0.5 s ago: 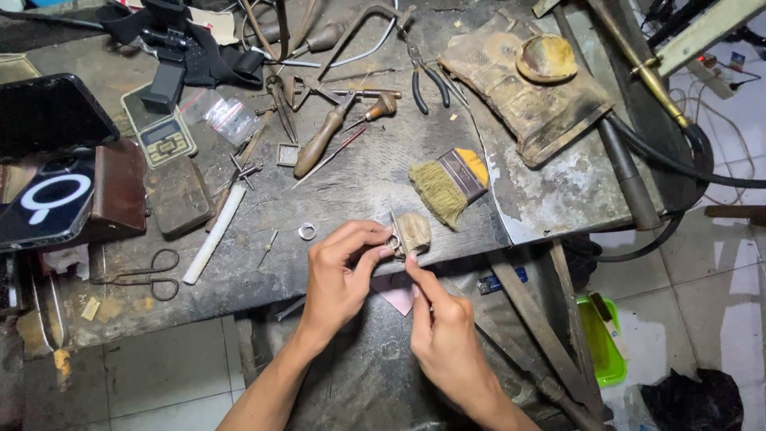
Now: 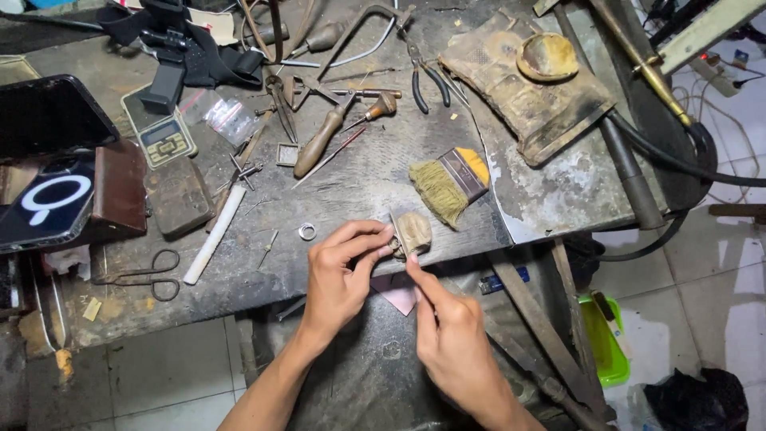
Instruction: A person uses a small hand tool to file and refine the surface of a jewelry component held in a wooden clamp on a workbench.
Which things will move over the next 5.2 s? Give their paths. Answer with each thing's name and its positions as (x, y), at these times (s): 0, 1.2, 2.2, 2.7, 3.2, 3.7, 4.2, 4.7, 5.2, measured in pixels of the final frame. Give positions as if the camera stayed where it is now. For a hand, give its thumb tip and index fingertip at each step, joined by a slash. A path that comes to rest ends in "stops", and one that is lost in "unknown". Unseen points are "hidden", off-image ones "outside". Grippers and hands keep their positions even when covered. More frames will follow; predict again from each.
left hand: (385, 243)/(395, 235) (381, 242)/(393, 234) (379, 245)/(393, 235) (384, 247)/(389, 233) (385, 246)/(387, 235) (387, 245)/(387, 236) (388, 246)/(387, 237) (386, 246)/(385, 240) (387, 249)/(383, 250)
right hand: (420, 295)/(408, 262) (419, 307)/(403, 266) (408, 317)/(403, 273) (409, 312)/(401, 270) (404, 311)/(402, 270) (406, 311)/(399, 271) (409, 311)/(402, 269) (406, 317)/(398, 274) (407, 308)/(403, 266)

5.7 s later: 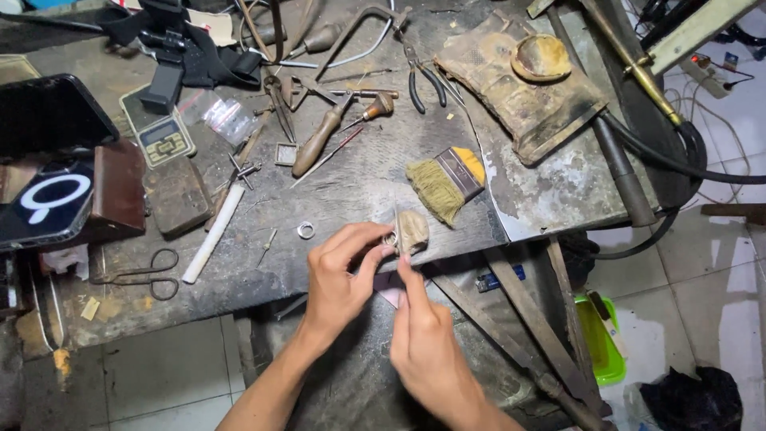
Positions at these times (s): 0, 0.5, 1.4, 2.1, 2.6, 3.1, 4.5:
thin metal hand file: (399, 235) (410, 235) (429, 237) stops
silver ring: (390, 239) (388, 241) (378, 245) stops
left hand: (387, 243)/(392, 230) (387, 246)/(389, 236) (380, 255)/(370, 218) (378, 254)/(362, 210) (381, 257)/(369, 219) (380, 257)/(373, 249) (378, 256)/(375, 248)
right hand: (403, 300)/(399, 259) (420, 292)/(415, 252) (439, 282)/(440, 260) stops

